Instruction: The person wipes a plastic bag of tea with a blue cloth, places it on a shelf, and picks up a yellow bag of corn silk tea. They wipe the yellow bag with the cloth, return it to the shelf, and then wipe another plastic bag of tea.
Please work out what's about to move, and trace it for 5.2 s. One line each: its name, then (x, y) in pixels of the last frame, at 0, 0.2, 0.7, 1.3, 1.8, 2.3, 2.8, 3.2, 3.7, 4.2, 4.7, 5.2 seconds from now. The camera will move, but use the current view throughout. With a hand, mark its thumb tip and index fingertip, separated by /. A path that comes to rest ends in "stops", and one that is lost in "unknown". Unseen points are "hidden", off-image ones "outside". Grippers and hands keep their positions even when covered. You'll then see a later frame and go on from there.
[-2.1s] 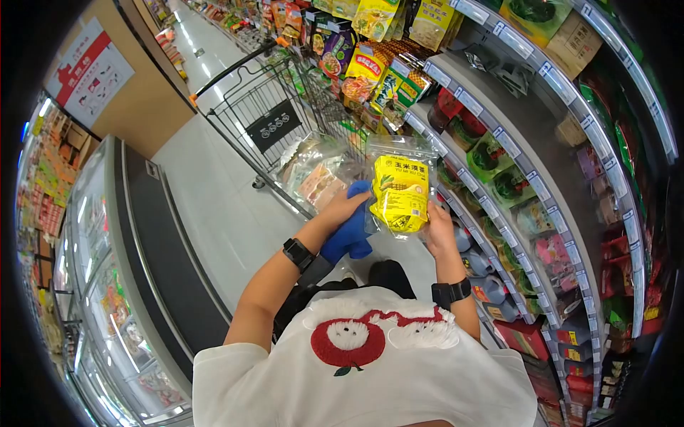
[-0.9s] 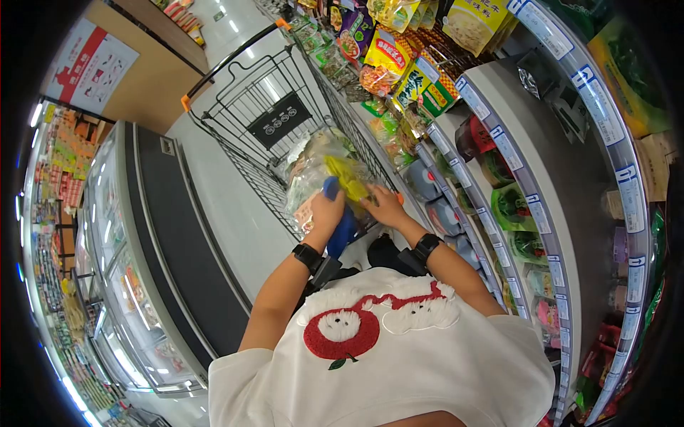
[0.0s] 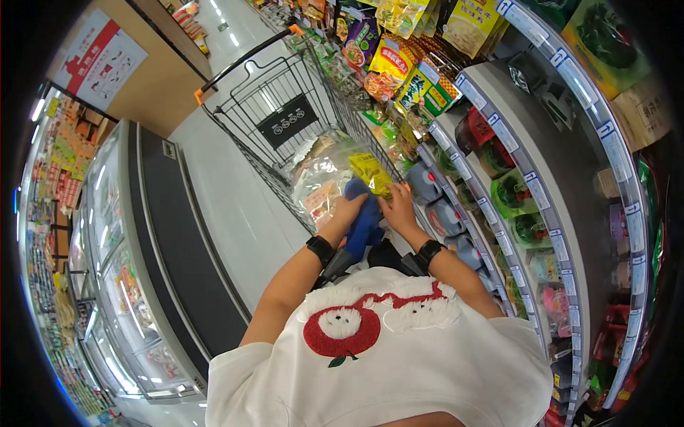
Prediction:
blue cloth: (363, 218) (366, 226) (412, 293) (504, 354) (538, 354) (594, 269) (588, 240) (583, 240) (581, 240) (586, 242) (595, 280) (575, 338)
clear tea bag with cream label: hidden hidden hidden hidden hidden hidden hidden hidden hidden hidden (603, 239) (592, 300)
left hand: (365, 194)/(361, 193) (372, 213)/(372, 202) (416, 286)/(421, 276) (510, 351)/(518, 347) (544, 350)/(547, 347) (607, 245)/(607, 241) unknown
right hand: (380, 199)/(389, 182) (391, 209)/(381, 207) (420, 287)/(416, 276) (511, 352)/(521, 338) (543, 355)/(553, 341) (607, 271)/(609, 261) (612, 238)/(614, 233) (610, 237)/(612, 233) (608, 236)/(611, 231) (607, 245)/(610, 238) (613, 270)/(612, 263) (586, 336)/(596, 316)

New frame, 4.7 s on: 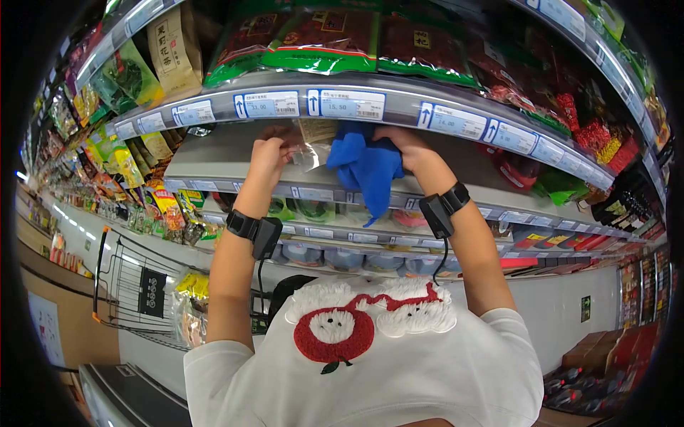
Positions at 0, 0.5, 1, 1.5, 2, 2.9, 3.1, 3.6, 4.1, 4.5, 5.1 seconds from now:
blue cloth: (367, 168) (407, 234) (442, 241) (406, 289) (449, 242) (395, 288) (422, 287) (447, 310) (447, 307) (435, 315) (441, 307)
clear tea bag with cream label: (314, 141) (355, 193) (404, 258) (410, 249) (428, 293) (381, 256) (374, 259) (402, 269) (402, 276) (388, 293) (414, 317)
left hand: (286, 130)/(287, 126) (315, 199)/(320, 203) (380, 272)/(382, 279) (388, 287)/(387, 273) (413, 311)/(410, 311) (362, 296)/(366, 298) (347, 307)/(351, 314) (355, 290)/(361, 292) (399, 303)/(352, 270) (425, 323)/(358, 269) (411, 338)/(422, 306)
right hand: (372, 135)/(366, 132) (419, 215)/(404, 188) (452, 241)/(456, 222) (417, 317)/(416, 305) (450, 267)/(460, 245) (407, 314)/(408, 303) (425, 270)/(416, 259) (444, 293)/(433, 266) (431, 312)/(432, 292) (425, 340)/(427, 327) (437, 291)/(447, 277)

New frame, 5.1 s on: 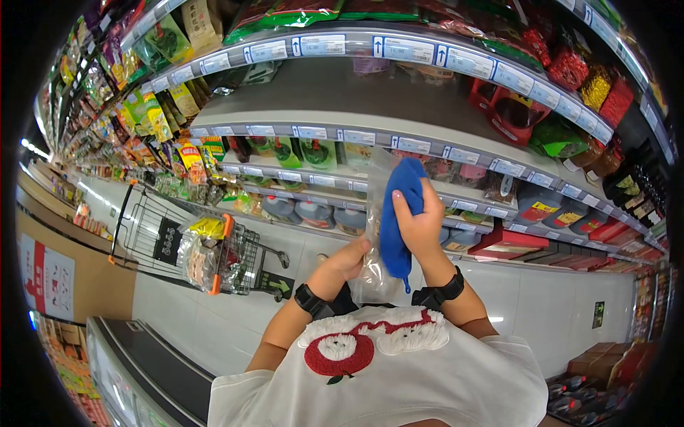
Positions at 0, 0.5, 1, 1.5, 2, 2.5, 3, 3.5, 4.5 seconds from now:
blue cloth: (400, 213) (392, 214) (372, 223) (357, 240) (379, 205) (347, 243) (342, 260) (349, 267) (337, 224)
clear tea bag with cream label: (376, 227) (368, 235) (362, 234) (362, 238) (363, 242) (359, 214) (349, 206) (336, 212) (338, 275)
left hand: (365, 239)/(391, 226) (349, 235)/(381, 238) (330, 222)/(372, 221) unknown
right hand: (394, 194)/(405, 183) (382, 208)/(407, 176) (368, 242)/(378, 185) (363, 261)/(353, 224) (378, 216)/(385, 175) (352, 260)/(342, 217) (350, 282)/(334, 243) (363, 289)/(346, 253) (340, 234)/(327, 199)

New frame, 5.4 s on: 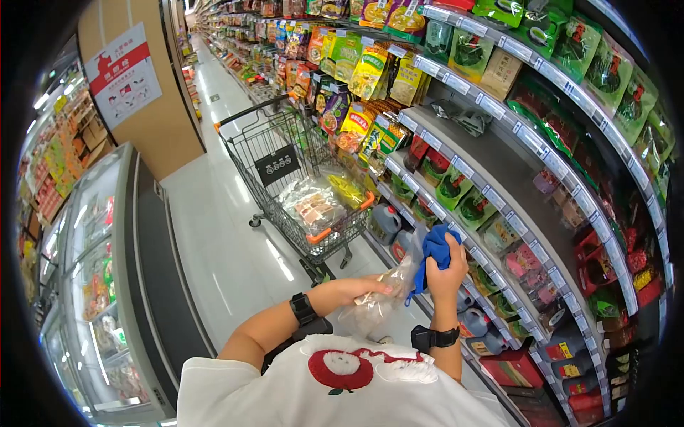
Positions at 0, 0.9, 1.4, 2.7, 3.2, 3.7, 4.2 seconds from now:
blue cloth: (434, 254) (366, 264) (409, 241) (381, 264) (378, 276) (405, 260) (347, 296)
clear tea bag with cream label: (387, 286) (363, 253) (367, 263) (349, 248) (348, 249) (356, 264) (351, 243)
left hand: (391, 291)/(401, 293) (339, 253)/(360, 258) (351, 270)/(374, 270) (316, 235)/(352, 237) (303, 239)/(353, 240) (325, 250)/(360, 255) (318, 233)/(380, 240)
right hand: (436, 257)/(447, 235) (360, 287)/(358, 268) (403, 252)/(407, 228) (374, 280)/(379, 260) (369, 293)/(373, 278) (399, 268)/(408, 247) (346, 316)/(338, 305)

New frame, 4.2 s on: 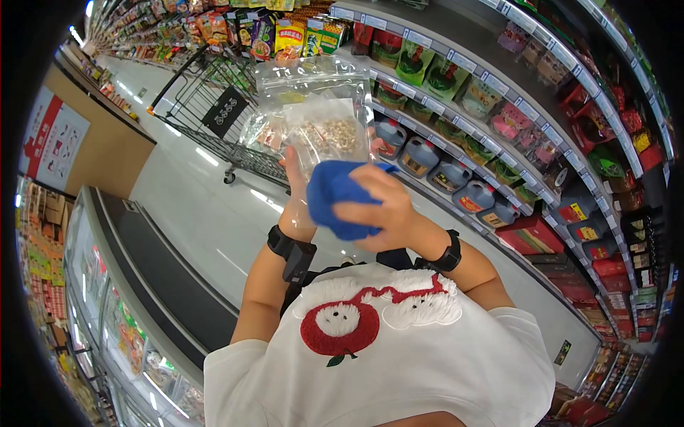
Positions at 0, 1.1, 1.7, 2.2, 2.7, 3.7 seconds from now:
blue cloth: (342, 199) (374, 171) (413, 175) (422, 172) (437, 135) (406, 128)
clear tea bag with cream label: (323, 137) (331, 118) (368, 132) (362, 142) (372, 153) (373, 157)
left hand: (280, 140)/(356, 123) (363, 161)/(307, 105) (320, 143)/(300, 117) (350, 175)/(348, 150) (362, 186)/(358, 161) (366, 184)/(357, 163)
right hand: (351, 224)/(335, 213) (370, 194)/(390, 132) (402, 160)/(402, 131) (401, 167)/(422, 127) (416, 157)/(445, 129) (395, 155)/(406, 116)

